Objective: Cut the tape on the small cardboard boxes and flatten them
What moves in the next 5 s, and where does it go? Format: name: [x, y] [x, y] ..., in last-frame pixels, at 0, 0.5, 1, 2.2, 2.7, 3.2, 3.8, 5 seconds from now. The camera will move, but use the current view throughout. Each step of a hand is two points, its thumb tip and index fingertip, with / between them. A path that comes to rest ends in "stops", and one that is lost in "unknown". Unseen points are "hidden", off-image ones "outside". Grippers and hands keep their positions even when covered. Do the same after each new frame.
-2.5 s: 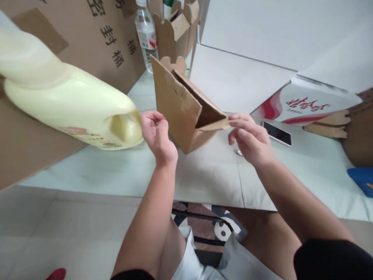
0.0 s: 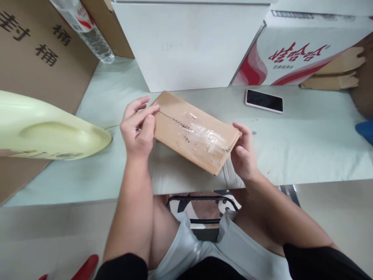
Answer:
small brown cardboard box: [194, 132] [177, 82] [200, 137] [205, 136] stops
white utility knife: [230, 133] [230, 133] hidden [301, 95] [292, 139] [290, 138] [288, 144] [279, 135]
left hand: [150, 110]/[151, 109] [128, 105]/[146, 116] [177, 134]/[173, 139] [186, 136]/[191, 117] [188, 137]/[189, 117] stops
right hand: [234, 149]/[230, 127] [223, 142]/[223, 103] [217, 138]/[204, 132] [276, 111]/[274, 97] [267, 148]/[274, 124] [243, 150]/[247, 132] [236, 153]/[239, 139] [236, 154]/[235, 140]

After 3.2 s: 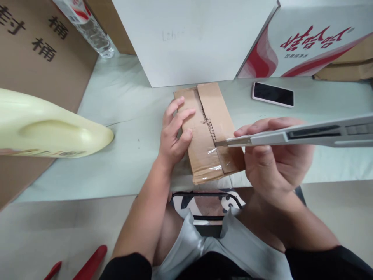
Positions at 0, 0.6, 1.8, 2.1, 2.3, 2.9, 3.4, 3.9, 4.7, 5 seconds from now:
white utility knife: [303, 135] [304, 140] [294, 131] [285, 128] [299, 133] [301, 133] [283, 136] [300, 132] [304, 135] [294, 135]
right hand: [255, 149]/[260, 128] [246, 152]/[250, 136] [246, 153]/[245, 138] [243, 153]/[243, 139] [250, 156]/[250, 140] [250, 155]/[250, 140] [239, 158]/[238, 143] [254, 154]/[255, 138] [256, 155]/[257, 137] [244, 158]/[243, 141]

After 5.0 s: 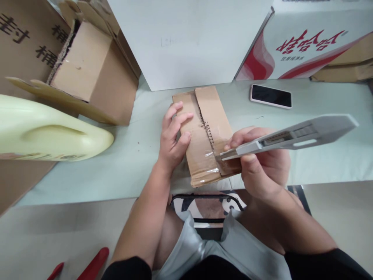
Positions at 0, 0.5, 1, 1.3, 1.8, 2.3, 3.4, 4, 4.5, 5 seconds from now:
white utility knife: [288, 138] [283, 135] [278, 139] [281, 141] [261, 146] [290, 132] [274, 136] [263, 144] [289, 124] [283, 127]
right hand: [240, 160]/[239, 144] [242, 156]/[240, 141] [238, 161]/[237, 144] [239, 161]/[237, 145] [223, 162]/[216, 143] [238, 159]/[222, 155] [227, 163]/[219, 160] [225, 167]/[214, 167] [246, 153]/[230, 151] [240, 157]/[225, 160]

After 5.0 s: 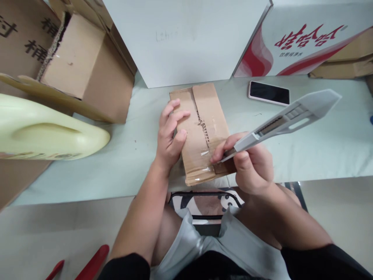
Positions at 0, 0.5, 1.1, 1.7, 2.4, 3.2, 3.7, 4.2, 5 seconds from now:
white utility knife: [279, 124] [255, 134] [279, 123] [264, 134] [281, 123] [275, 126] [289, 131] [281, 135] [304, 120]
right hand: [235, 154]/[221, 158] [223, 163]/[213, 167] [235, 156]/[221, 160] [225, 163]/[215, 166] [244, 153]/[228, 156] [244, 159]/[226, 155] [243, 165]/[225, 152] [232, 166]/[219, 158] [285, 143]/[253, 147]

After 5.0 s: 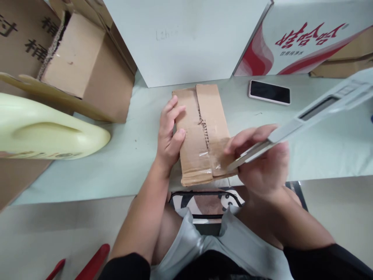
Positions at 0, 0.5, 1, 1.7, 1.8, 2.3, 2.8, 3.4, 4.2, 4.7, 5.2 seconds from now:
small brown cardboard box: [202, 134] [202, 135] [201, 134] [209, 121] [207, 115] [181, 104] [189, 108] [204, 103] [208, 110] [200, 132] [187, 126]
white utility knife: [306, 118] [281, 151] [223, 169] [295, 128] [275, 125] [230, 130] hidden hidden hidden hidden hidden
left hand: [184, 136]/[185, 108] [185, 135]/[185, 110] [182, 132]/[190, 129] [179, 129]/[184, 119] [173, 125]/[180, 115] [151, 110]/[158, 109] [171, 122]/[168, 117] [181, 130]/[184, 119] [164, 123]/[173, 122] unknown
right hand: [286, 142]/[254, 146] [243, 146]/[249, 139] [204, 166]/[206, 166] [268, 135]/[262, 118] [278, 127]/[260, 118] [233, 134]/[224, 123] [222, 139]/[214, 121] [226, 132]/[234, 115] [264, 114]/[255, 121] [258, 119]/[250, 125] [235, 130]/[241, 126]

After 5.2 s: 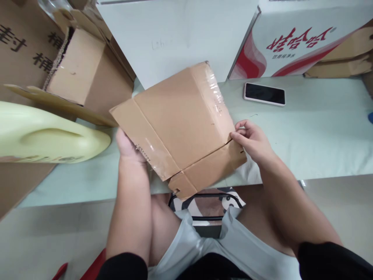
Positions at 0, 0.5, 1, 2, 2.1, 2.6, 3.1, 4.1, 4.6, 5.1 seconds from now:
small brown cardboard box: [184, 128] [170, 109] [185, 103] outside [336, 47] stops
small brown cardboard box: [87, 78] [87, 78] [87, 78] [87, 78] [87, 78] [87, 78] [87, 78] [127, 138] [167, 147] [163, 148]
left hand: [126, 110]/[142, 111] [134, 114]/[134, 116] [132, 111]/[136, 110] [149, 113]/[153, 112] [148, 112]/[154, 112] [140, 115]/[144, 115] [79, 131]/[92, 142] [98, 119]/[112, 119] [139, 111]/[147, 108] [124, 103]/[103, 110]
right hand: [229, 132]/[236, 128] [232, 127]/[235, 121] [233, 133]/[236, 142] outside outside [291, 85]/[294, 81] [102, 114]/[79, 101] [185, 162]/[178, 169] [207, 190]/[200, 193] [198, 184]/[195, 166]

